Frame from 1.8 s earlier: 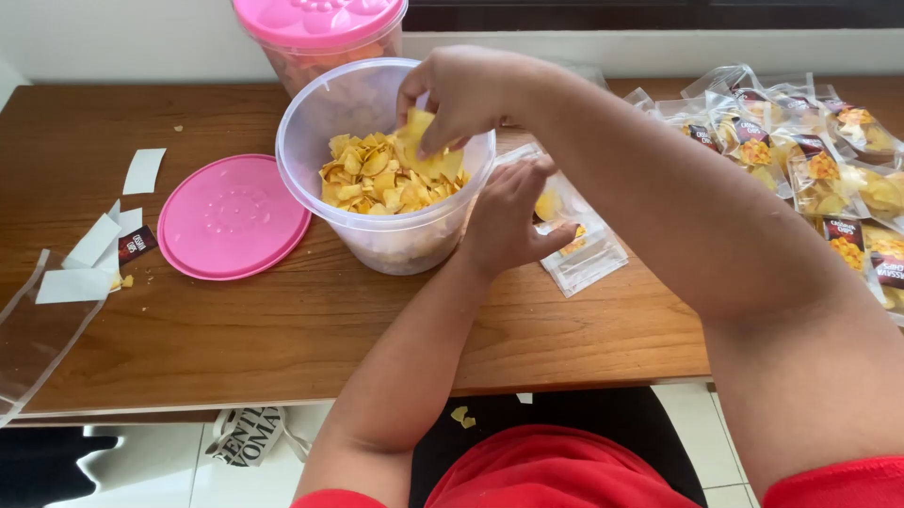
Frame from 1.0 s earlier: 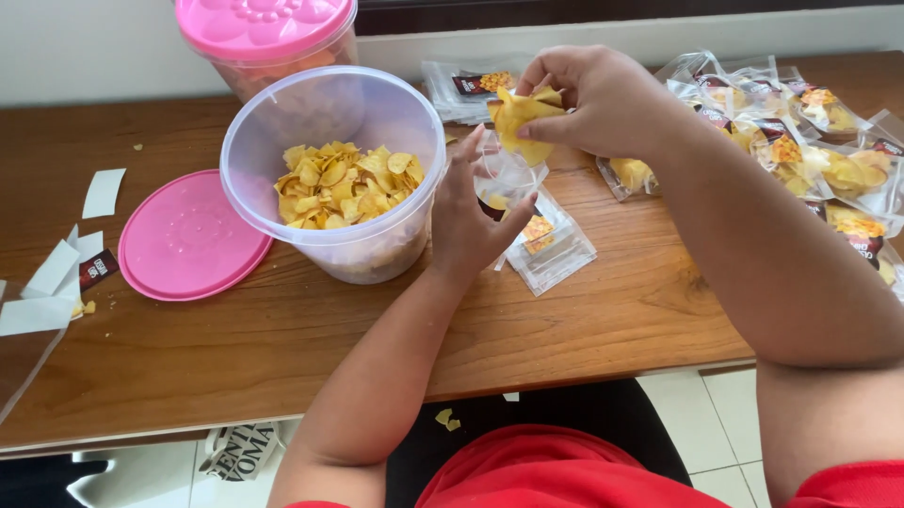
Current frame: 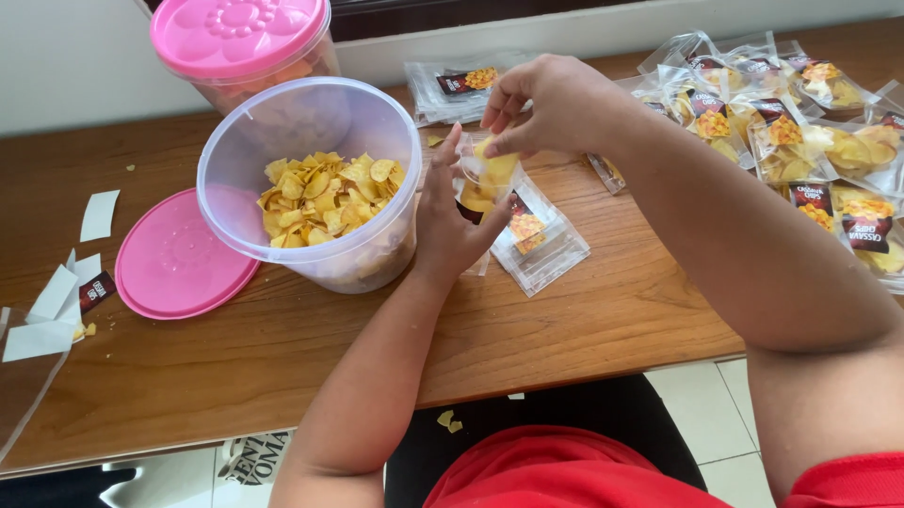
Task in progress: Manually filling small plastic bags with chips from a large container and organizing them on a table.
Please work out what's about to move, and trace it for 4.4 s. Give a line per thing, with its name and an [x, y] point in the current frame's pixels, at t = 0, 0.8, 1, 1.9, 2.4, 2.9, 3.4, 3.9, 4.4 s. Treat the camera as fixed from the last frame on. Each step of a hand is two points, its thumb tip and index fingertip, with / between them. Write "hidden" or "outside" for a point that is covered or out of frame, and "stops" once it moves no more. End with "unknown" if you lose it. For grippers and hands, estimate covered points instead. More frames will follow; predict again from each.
clear labeled chip bag: [482, 195] [500, 364] [504, 340] [509, 290] [501, 293] [497, 294] [509, 290] [518, 290] [503, 291]
open translucent tub of chips: [315, 188] [315, 188] [315, 188] [315, 188] [315, 188] [315, 188] [315, 188] [345, 186] [325, 193]
stack of empty labeled bags: [535, 236] [535, 236] [506, 220] [471, 202] [517, 209] stops
left hand: [510, 200]/[456, 131] [461, 377]/[556, 355] [475, 361]/[580, 320] [501, 310]/[568, 247] [511, 317]/[568, 254] [516, 315]/[548, 274] [518, 311]/[561, 246] [526, 311]/[503, 273] [518, 309]/[538, 278]
right hand: [485, 156]/[491, 137] [485, 169]/[484, 161] [459, 168]/[454, 153] [449, 169]/[442, 149] [366, 184]/[332, 171] [402, 223]/[354, 203] [392, 210]/[357, 197] [404, 193]/[383, 188] [409, 225]/[367, 216]

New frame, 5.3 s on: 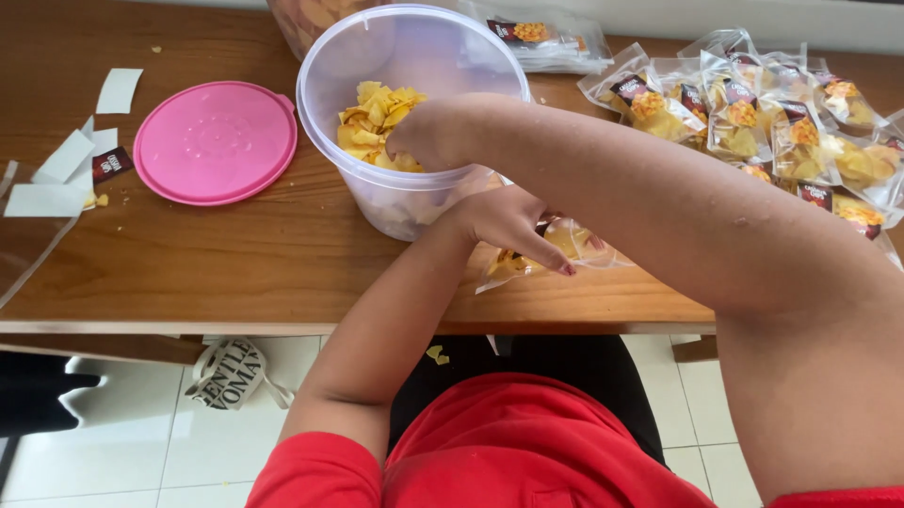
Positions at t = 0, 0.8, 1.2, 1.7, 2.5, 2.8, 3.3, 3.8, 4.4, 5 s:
clear labeled chip bag: [551, 247] [525, 309] [566, 266] [560, 252] [566, 198] [568, 190] [561, 182] [554, 187] [552, 191] [562, 196]
open translucent tub of chips: [411, 121] [445, 186] [441, 204] stops
handful of yellow chips: hidden hidden [442, 152] [477, 138] [585, 116] [577, 167] hidden hidden hidden hidden
small broken chip pieces: [438, 354] [438, 354] [438, 354] [438, 354] [438, 354] [438, 354] [438, 354] hidden hidden [461, 378]
left hand: [572, 274]/[612, 222] [596, 289]/[590, 262] [598, 283]/[607, 219] [597, 258]/[593, 193] [604, 195]/[562, 138] [602, 190]/[560, 129] [593, 183]/[559, 124] [580, 194]/[543, 126] [577, 200]/[540, 140] [582, 203]/[552, 146]
right hand: [418, 165]/[395, 159] [445, 199]/[422, 197] [465, 183]/[453, 150] [478, 151]/[488, 143] [590, 127]/[591, 107] [572, 141]/[575, 136] [498, 369]/[482, 355] [435, 396]/[438, 378] [454, 382]/[452, 377] [471, 404]/[439, 375]

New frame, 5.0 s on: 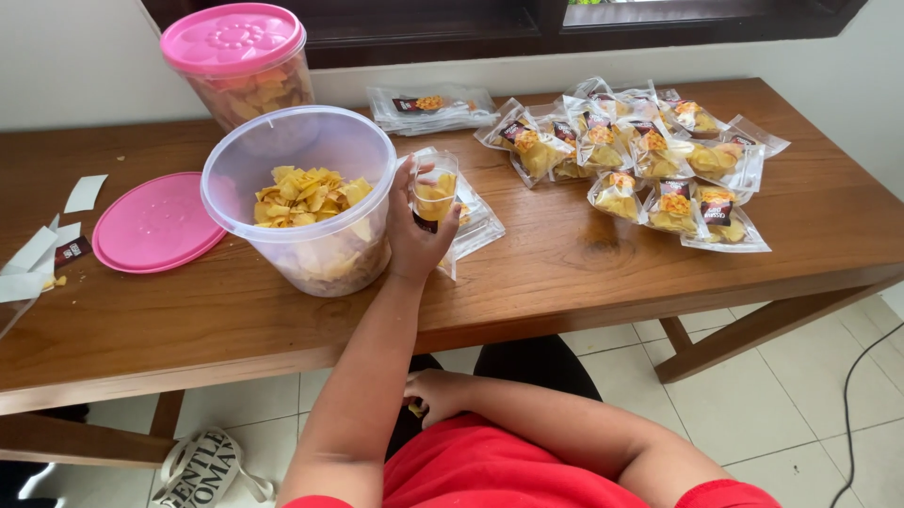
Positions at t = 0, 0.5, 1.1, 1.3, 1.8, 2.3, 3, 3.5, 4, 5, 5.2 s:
clear labeled chip bag: [434, 202] [427, 210] [438, 218] [439, 209] [482, 213] [469, 221] [470, 268] [464, 266] [421, 270] [438, 283] [442, 285]
left hand: [454, 207]/[412, 162] [451, 210]/[401, 162] [471, 229]/[407, 171] [470, 219]/[400, 168] [467, 237]/[433, 184] [484, 249]/[440, 189] [446, 231]/[457, 223] [439, 235]/[450, 203] [466, 263]/[365, 203] [468, 296]/[399, 233] [473, 298]/[407, 237]
right hand: [421, 428]/[388, 404] [426, 405]/[417, 410] [452, 182]/[451, 175] [468, 222]/[470, 197] [500, 210]/[502, 177] [507, 221]/[501, 188] [483, 239]/[476, 230] [492, 235]/[484, 226] [503, 269]/[416, 214] [373, 230]/[340, 221] [380, 227]/[347, 218]

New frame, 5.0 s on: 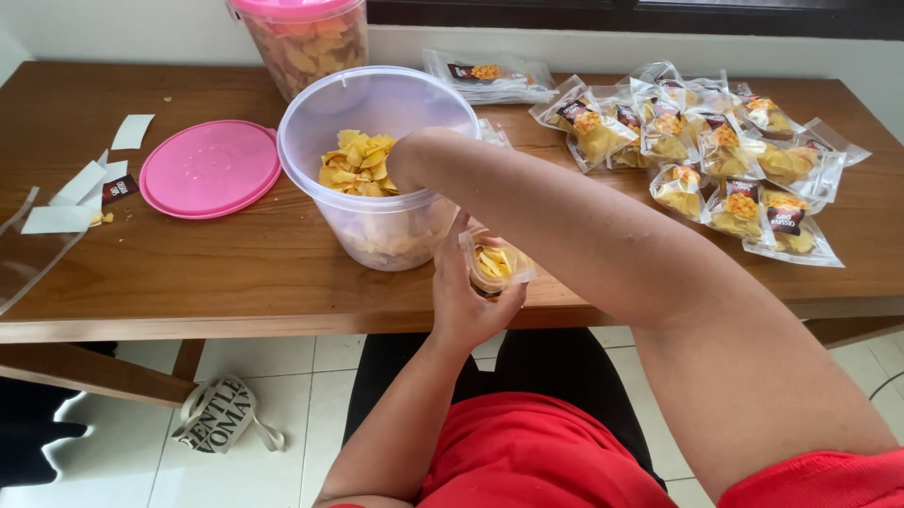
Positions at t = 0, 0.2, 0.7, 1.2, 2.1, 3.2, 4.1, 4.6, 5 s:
clear labeled chip bag: [493, 264] [497, 266] [495, 266] [494, 264] [484, 237] [513, 220] [512, 247] [524, 276] [535, 284]
handful of yellow chips: hidden hidden hidden [411, 174] [480, 148] [509, 206] hidden hidden hidden
left hand: [521, 280]/[460, 208] [526, 283]/[467, 212] [524, 281]/[468, 208] [520, 281]/[467, 207] [510, 249]/[454, 190] [543, 216]/[476, 152] [537, 244]/[497, 196] [500, 235]/[514, 225] [531, 246]/[534, 246]
right hand: [419, 201]/[384, 188] [426, 199]/[391, 186] [431, 188]/[398, 176] [434, 179]/[402, 170] [479, 168]/[468, 133] [521, 181]/[518, 182] [537, 232]/[550, 205] [544, 240]/[563, 259] [538, 251]/[554, 268]

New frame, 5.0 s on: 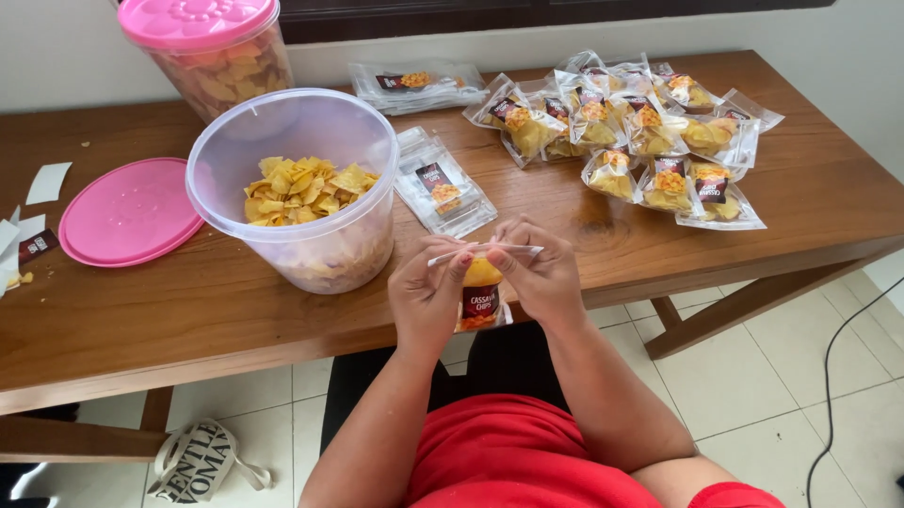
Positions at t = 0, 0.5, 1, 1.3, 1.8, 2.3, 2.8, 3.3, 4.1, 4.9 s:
clear labeled chip bag: [480, 288] [478, 290] [484, 299] [468, 286] [526, 219] [551, 192] [557, 181] stops
left hand: [471, 250]/[476, 249] [445, 252]/[469, 248] [449, 256]/[476, 252] [422, 245]/[449, 238] [486, 263]/[458, 230] [476, 259]/[459, 250] [460, 252]/[461, 234] [481, 257]/[447, 217] [476, 256]/[448, 223] [478, 257]/[447, 227]
right hand: [482, 253]/[501, 268] [494, 247]/[512, 261] [487, 264]/[496, 264] [470, 284]/[506, 231] [515, 255]/[562, 191] [525, 239]/[520, 226] [503, 245]/[520, 263] [497, 253]/[505, 224] [473, 233]/[482, 201] [490, 217]/[468, 191]

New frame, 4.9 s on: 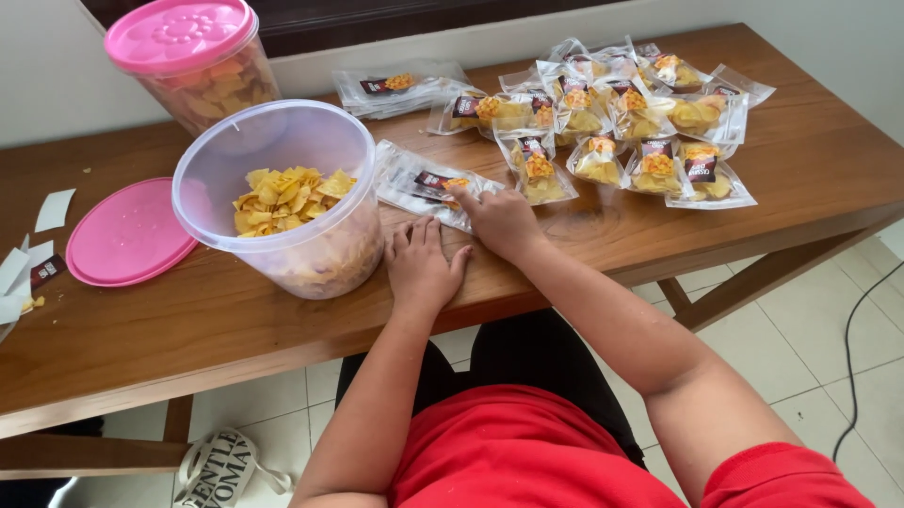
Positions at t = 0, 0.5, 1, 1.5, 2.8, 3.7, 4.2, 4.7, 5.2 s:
empty clear labeled bag: [441, 182] [440, 232] [452, 291] [456, 248] [443, 257] [460, 266] [426, 285] [441, 291] [452, 288]
left hand: [467, 250]/[436, 223] [484, 266]/[391, 186] [461, 271]/[449, 241] [501, 293]/[460, 275] [493, 299]/[488, 312] [503, 306]/[488, 320] [522, 338]/[493, 251] [502, 312]/[497, 258] [516, 328]/[481, 246]
right hand: [478, 210]/[455, 186] [480, 259]/[475, 256] [491, 273]/[481, 258] [479, 273]/[462, 244] [489, 286]/[470, 265] [469, 287]/[475, 266] [471, 306]/[462, 292] [477, 321]/[476, 273] [478, 300]/[471, 287]

